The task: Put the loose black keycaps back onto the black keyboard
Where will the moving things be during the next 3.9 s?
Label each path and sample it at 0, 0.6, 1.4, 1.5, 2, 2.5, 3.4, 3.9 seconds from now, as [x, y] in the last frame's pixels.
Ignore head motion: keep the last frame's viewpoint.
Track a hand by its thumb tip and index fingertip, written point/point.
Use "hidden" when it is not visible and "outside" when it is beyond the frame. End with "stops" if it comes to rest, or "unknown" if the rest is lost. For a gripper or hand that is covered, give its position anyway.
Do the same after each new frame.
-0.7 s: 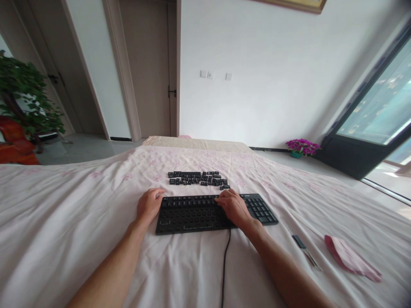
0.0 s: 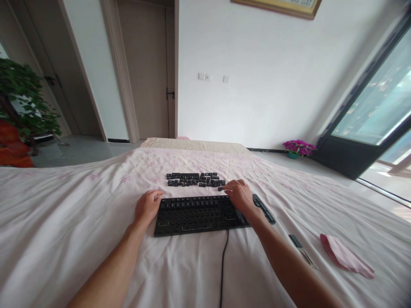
black keycap: [220, 189] [219, 189] [222, 197] [223, 200] [221, 200] [221, 201] hidden hidden
right hand: [226, 191]/[221, 189] [220, 189]/[220, 189] [223, 196]/[222, 198] [224, 200]/[223, 202] [221, 204]/[221, 205] [224, 205]/[221, 205] [230, 188]/[228, 187] [227, 189]/[226, 188]

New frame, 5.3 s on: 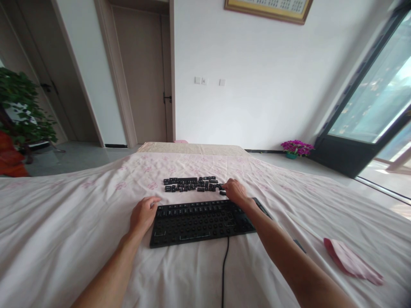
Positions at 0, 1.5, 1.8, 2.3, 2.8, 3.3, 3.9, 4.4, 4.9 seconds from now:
black keycap: [223, 192] [223, 192] [222, 192] [222, 194] [221, 194] [226, 204] [225, 205] [225, 206] hidden
right hand: [227, 188]/[222, 187] [226, 189]/[221, 189] [225, 194]/[222, 192] [227, 195]/[222, 193] [225, 195]/[222, 193] [230, 206]/[226, 205] [229, 206]/[226, 210] [233, 211]/[223, 213] [251, 205]/[240, 197]

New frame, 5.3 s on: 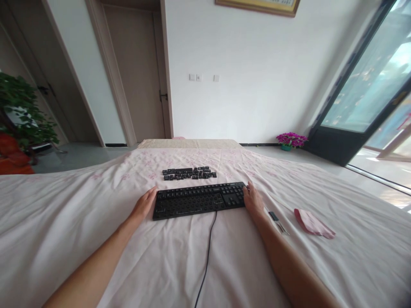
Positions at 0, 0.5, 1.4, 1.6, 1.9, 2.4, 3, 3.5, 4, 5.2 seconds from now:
black keyboard: [202, 199] [205, 195] stops
black keycap: hidden hidden hidden hidden hidden [166, 177] [166, 177] [166, 177] [164, 178] [165, 192]
left hand: [156, 190]/[158, 188] [164, 192]/[162, 186] [173, 206]/[170, 189] [173, 207]/[169, 189] [173, 209]/[168, 189] [172, 209]/[166, 187] [143, 186]/[138, 181] [144, 188]/[143, 181] [144, 189]/[145, 182] [144, 190]/[149, 184]
right hand: [245, 187]/[249, 182] [243, 185]/[246, 179] [242, 186]/[241, 183] [242, 186]/[242, 183] [243, 186]/[242, 183] [243, 186]/[244, 182] [170, 176]/[170, 177] [167, 177]/[168, 178] [165, 177]/[165, 179] [167, 193]/[164, 193]

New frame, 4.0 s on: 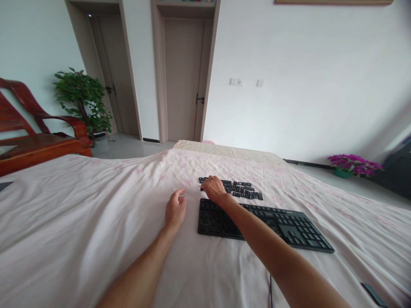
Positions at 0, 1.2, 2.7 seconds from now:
black keycap: [202, 188] [207, 208] [221, 200]
left hand: [183, 197]/[184, 190] [184, 199]/[188, 193] [185, 203]/[193, 201]
right hand: [205, 188]/[203, 190] [210, 211]/[206, 209] [224, 203]/[220, 200]

